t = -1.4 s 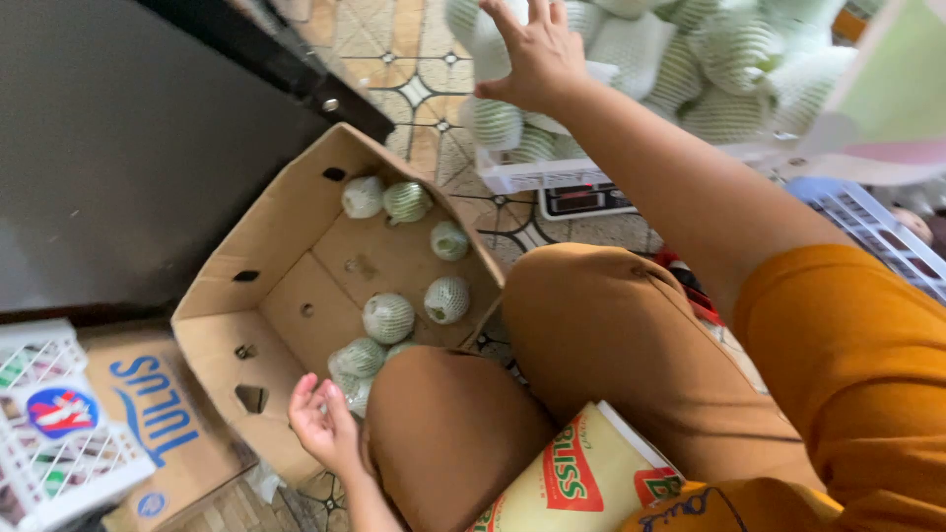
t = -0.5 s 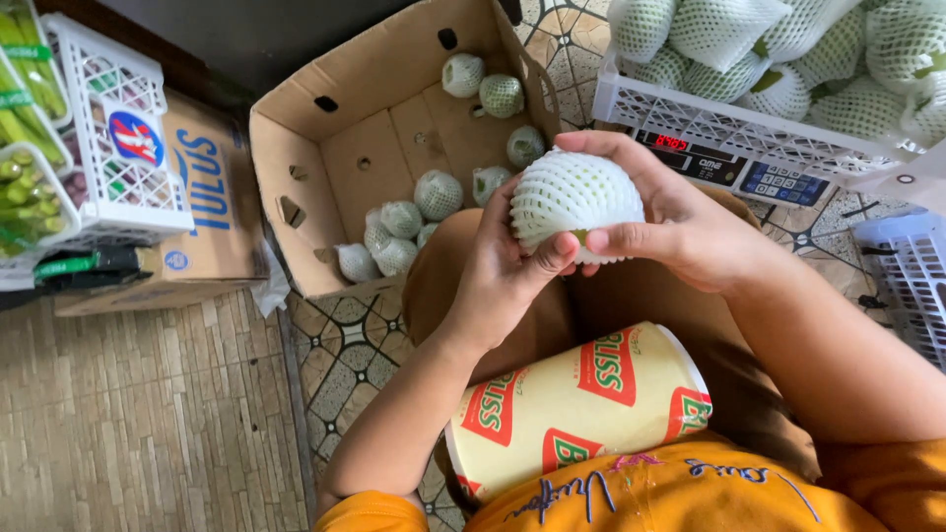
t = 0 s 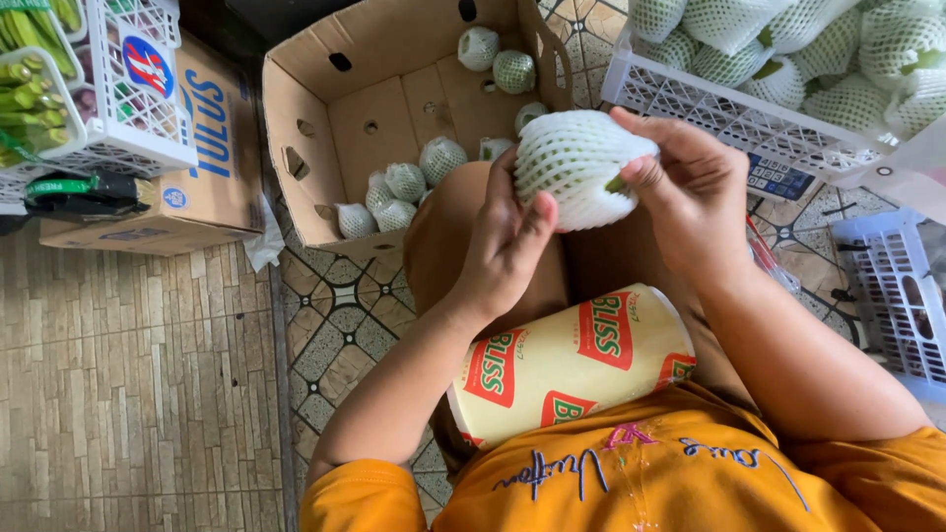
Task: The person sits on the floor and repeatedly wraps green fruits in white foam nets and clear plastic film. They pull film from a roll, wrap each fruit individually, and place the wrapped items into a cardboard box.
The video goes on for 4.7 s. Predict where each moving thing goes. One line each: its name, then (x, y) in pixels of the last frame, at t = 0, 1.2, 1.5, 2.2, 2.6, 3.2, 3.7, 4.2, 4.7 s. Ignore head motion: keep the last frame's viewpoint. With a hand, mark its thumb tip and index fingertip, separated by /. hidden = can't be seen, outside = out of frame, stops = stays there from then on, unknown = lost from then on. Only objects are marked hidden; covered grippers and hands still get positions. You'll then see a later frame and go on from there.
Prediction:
green fruit in white foam net: (579, 170) (612, 197) (601, 212) (606, 201) (599, 188) (619, 227) (684, 190) (716, 212) (667, 230)
yellow Bliss cling film roll: (569, 369) (569, 369) (569, 369) (569, 369) (569, 369) (569, 369) (594, 358) (615, 375) (620, 376)
left hand: (545, 201)/(542, 149) (583, 223)/(576, 151) (607, 255)/(575, 164) (568, 212)/(578, 150) (561, 215)/(564, 152) (560, 221)/(597, 192) (594, 423)/(588, 304) (581, 395)/(570, 360) (504, 415)/(496, 414)
right hand: (623, 164)/(620, 119) (674, 197)/(613, 124) (662, 169)/(624, 143) (632, 208)/(622, 153) (654, 168)/(668, 176) (644, 302)/(606, 179) (701, 227)/(699, 129) (733, 268)/(745, 157) (681, 296)/(686, 175)

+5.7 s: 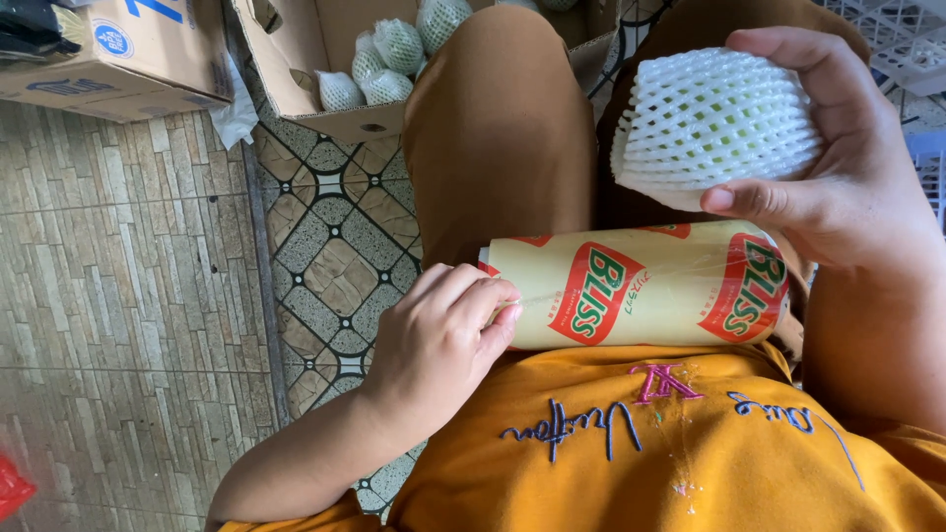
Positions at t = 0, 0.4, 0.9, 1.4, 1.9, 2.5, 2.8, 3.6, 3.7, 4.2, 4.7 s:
green fruit in white foam net: (715, 129) (714, 135) (686, 155) (691, 158) (659, 183) (669, 228) (679, 236) (687, 241) (697, 246) (666, 247) (633, 235)
yellow Bliss cling film roll: (636, 287) (637, 286) (635, 291) (642, 285) (653, 292) (674, 305) stops
left hand: (510, 303)/(506, 304) (520, 314)/(521, 323) (619, 314)/(573, 273) (648, 277)/(618, 283) (685, 330)/(647, 280) (715, 322)/(735, 308) (674, 168)/(652, 165) (678, 178)/(656, 164) (687, 190)/(658, 170) (649, 165)/(610, 128) (599, 119)/(563, 34)
right hand: (717, 210)/(747, 48) (711, 217)/(742, 57) (678, 226)/(690, 81) (692, 221)/(690, 83) (662, 251)/(655, 125) (682, 302)/(661, 208) (757, 253)/(664, 182) (797, 285)/(794, 284) (863, 260)/(845, 278) (710, 149)/(704, 137) (582, 318)/(598, 174)

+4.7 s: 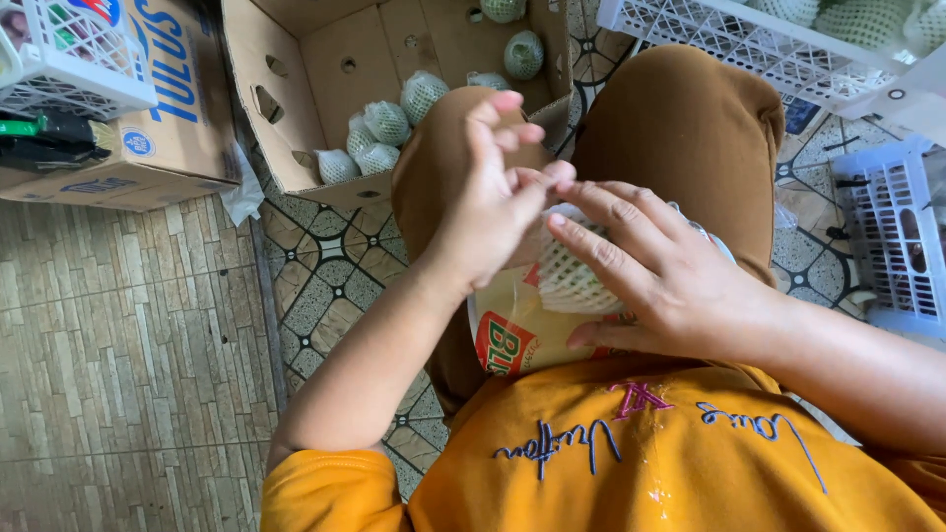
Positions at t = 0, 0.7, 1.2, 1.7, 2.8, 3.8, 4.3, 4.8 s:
green fruit in white foam net: (594, 266) (626, 325) (651, 320) (617, 297) (594, 211) (633, 222) (591, 159) (568, 91)
clear and red utility knife: (783, 216) (783, 216) (783, 216) (783, 216) (776, 335) (609, 364) (945, 222) (820, 32)
left hand: (557, 172)/(518, 108) (608, 327)/(621, 271) (675, 373)/(656, 233) (631, 362)/(612, 234) (605, 217)/(629, 185) (656, 272)/(640, 196) (577, 175)/(636, 134) (539, 35)/(635, 75)
right hand: (563, 344)/(554, 218) (607, 408)/(588, 292) (602, 258)/(566, 287) (770, 77)/(734, 104) (816, 342)/(771, 309) (623, 384)/(550, 347) (886, 294)/(922, 180) (692, 152)/outside

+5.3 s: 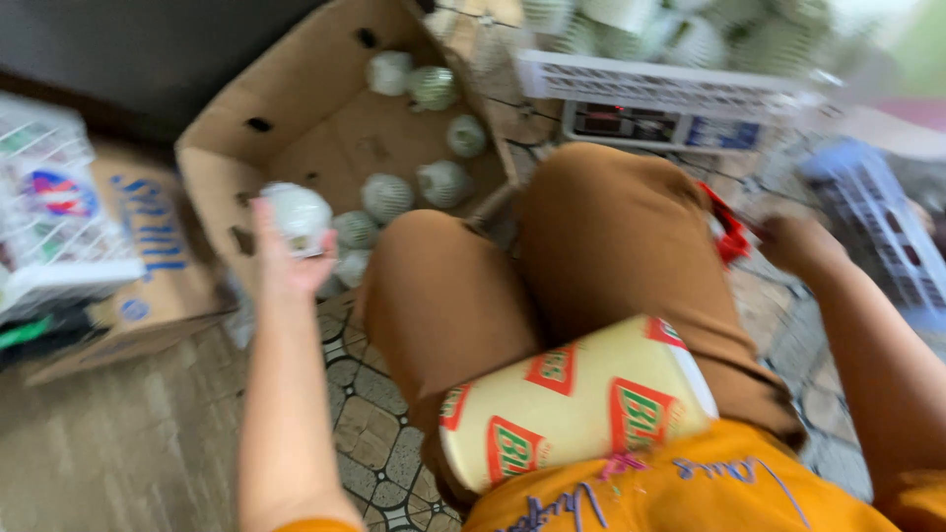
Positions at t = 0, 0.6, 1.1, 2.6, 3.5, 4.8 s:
green fruit in white foam net: (297, 217) (342, 213) (340, 232) (335, 254) stops
green fruit in white foam net: (628, 9) (628, 9) outside (493, 182) (520, 208) (564, 240)
left hand: (256, 198)/(292, 202) (365, 211)/(321, 218) (398, 220)/(367, 203) (449, 284)/(406, 204) (483, 316)/(383, 231) (466, 336)/(537, 307)
right hand: (765, 243)/(760, 243) (697, 113)/(709, 67) outside (486, 295)/(469, 188) (512, 278)/(521, 186) (567, 385)/(502, 251)

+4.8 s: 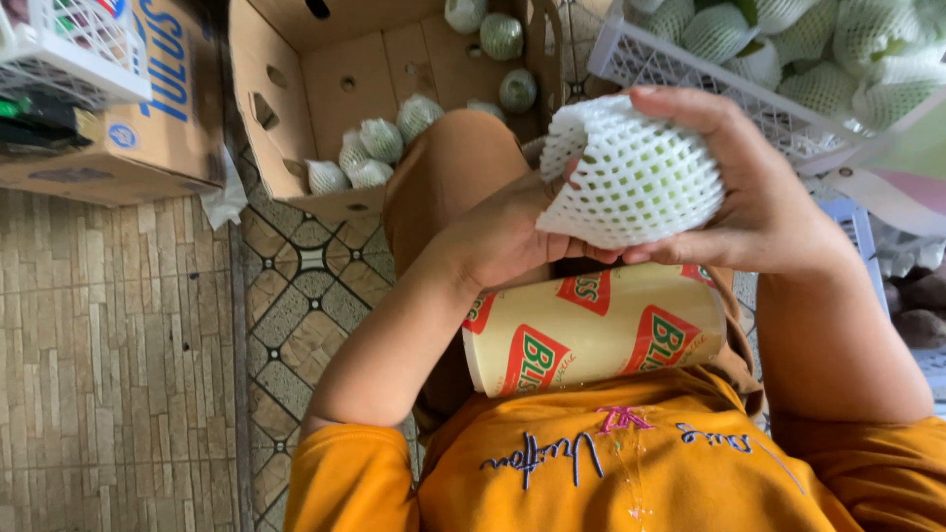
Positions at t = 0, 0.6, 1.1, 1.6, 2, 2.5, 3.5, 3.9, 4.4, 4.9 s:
green fruit in white foam net: (633, 171) (693, 145) (732, 171) (700, 185) (696, 192) (695, 194) (665, 219) (663, 219) (671, 219) (662, 222)
left hand: (581, 177)/(634, 187) (590, 360)/(609, 321) (514, 374)/(517, 300) (513, 371)/(499, 307) (516, 366)/(503, 299) (516, 357)/(491, 295) (503, 322)/(503, 304) (488, 308)/(481, 313) (497, 328)/(497, 302) (499, 333)/(491, 303)
right hand: (649, 257)/(651, 99) (702, 218)/(722, 86) (736, 238)/(758, 110) (708, 257)/(719, 124) (697, 263)/(713, 132) (696, 269)/(714, 135) (671, 290)/(670, 164) (671, 292)/(667, 164) (677, 295)/(676, 168) (667, 292)/(665, 169)

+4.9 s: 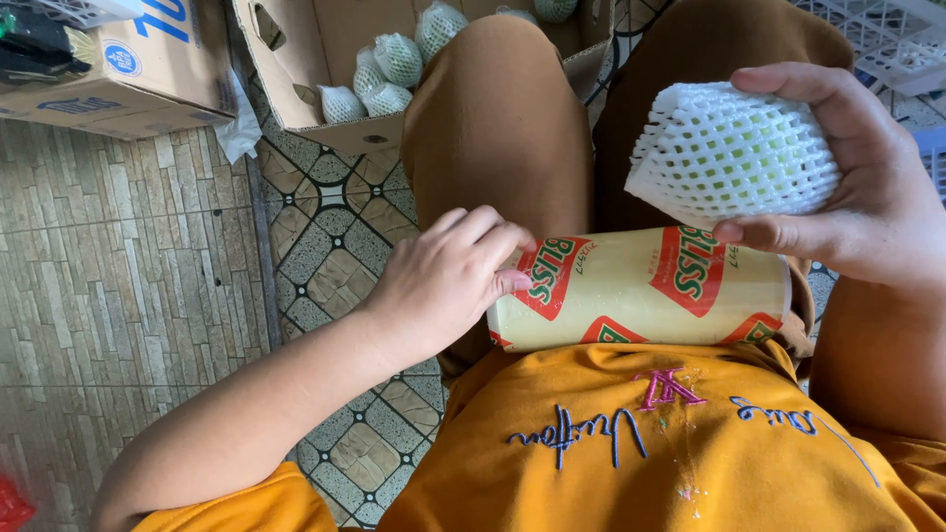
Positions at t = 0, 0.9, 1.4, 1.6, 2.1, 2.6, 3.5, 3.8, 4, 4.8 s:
green fruit in white foam net: (735, 157) (724, 163) (706, 170) (692, 174) (661, 182) (664, 188) (656, 209) (667, 205) (657, 211) (681, 251)
yellow Bliss cling film roll: (639, 290) (640, 290) (642, 293) (642, 293) (652, 295) (692, 307) stops
left hand: (527, 283)/(518, 250) (526, 286)/(509, 259) (567, 251)/(547, 278) (605, 293)/(568, 300) (619, 299)/(586, 289) (709, 331)/(691, 335) (641, 260)/(639, 262) (627, 254)/(643, 255) (626, 254)/(640, 254) (643, 258)/(634, 253)
right hand: (730, 243)/(747, 87) (724, 249)/(736, 92) (701, 246)/(710, 100) (691, 246)/(683, 109) (664, 247)/(642, 122) (669, 250)/(644, 127) (696, 268)/(681, 257) (759, 307)/(750, 312) (757, 307)/(734, 316) (800, 301)/(781, 316)

